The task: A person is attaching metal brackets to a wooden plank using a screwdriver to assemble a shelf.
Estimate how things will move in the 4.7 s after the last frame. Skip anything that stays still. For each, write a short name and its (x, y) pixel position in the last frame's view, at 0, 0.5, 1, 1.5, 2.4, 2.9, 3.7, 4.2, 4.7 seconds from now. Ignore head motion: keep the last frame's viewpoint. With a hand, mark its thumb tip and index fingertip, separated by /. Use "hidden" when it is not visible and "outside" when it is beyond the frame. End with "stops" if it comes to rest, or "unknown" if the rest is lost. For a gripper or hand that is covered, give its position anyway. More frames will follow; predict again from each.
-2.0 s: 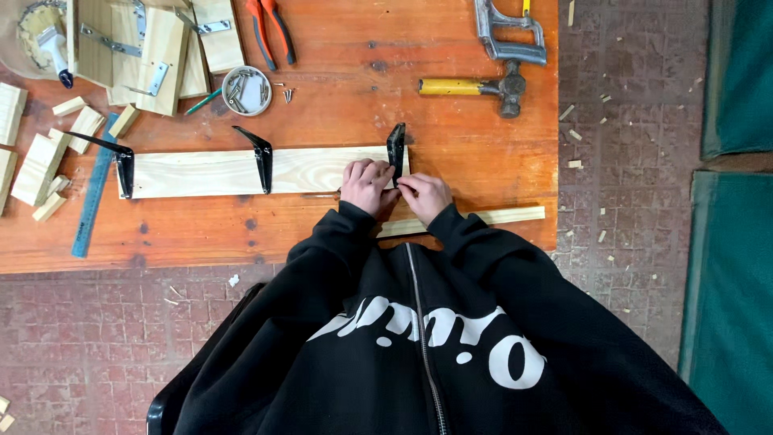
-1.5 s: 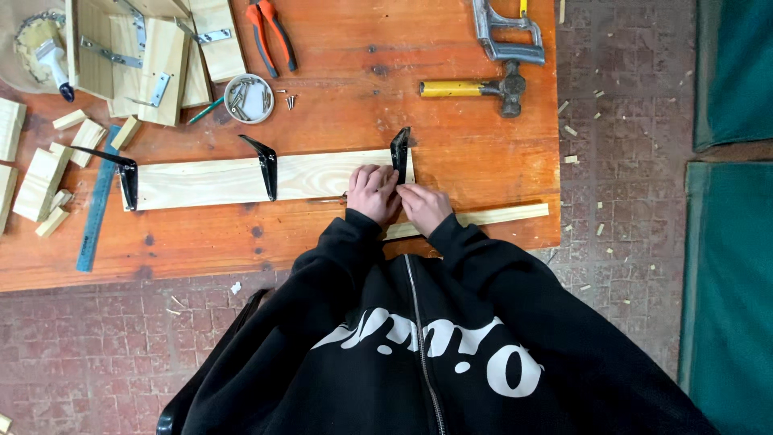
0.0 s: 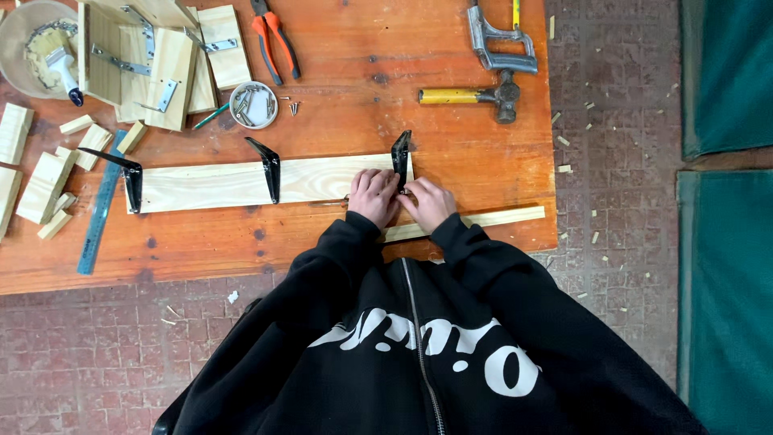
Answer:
orange-handled screwdriver: (342, 201) (345, 202) (348, 211) (434, 211) (419, 204) (414, 200) stops
left hand: (399, 194)/(400, 176) (350, 209)/(345, 197) (354, 219)/(352, 208) (397, 200)/(397, 189) (401, 196)/(406, 186) stops
right hand: (399, 196)/(404, 189) (380, 208)/(378, 206) (360, 217)/(354, 205) (429, 220)/(438, 211) (416, 209)/(422, 200) (410, 203)/(418, 191) (411, 193)/(429, 200) (425, 211)/(418, 196) (418, 208)/(417, 206)

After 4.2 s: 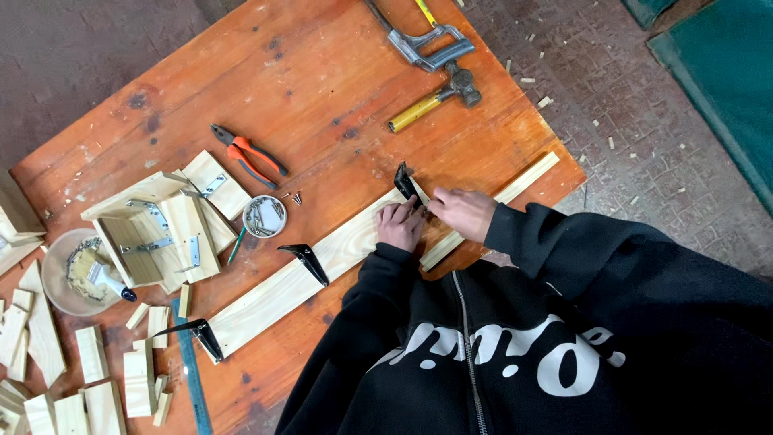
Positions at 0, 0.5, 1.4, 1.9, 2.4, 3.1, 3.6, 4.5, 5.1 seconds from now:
orange-handled screwdriver: (431, 205) (434, 210) (438, 214) (435, 214) (441, 211) (437, 213) (439, 211) (436, 211) (461, 189)
right hand: (453, 216)/(439, 208) (445, 218)/(443, 216) (445, 223)/(447, 222) (445, 219)/(443, 219) (442, 210)/(454, 208) (449, 220)/(451, 217) (450, 211)/(453, 211) (441, 218)/(446, 214) (459, 197)/(457, 186)

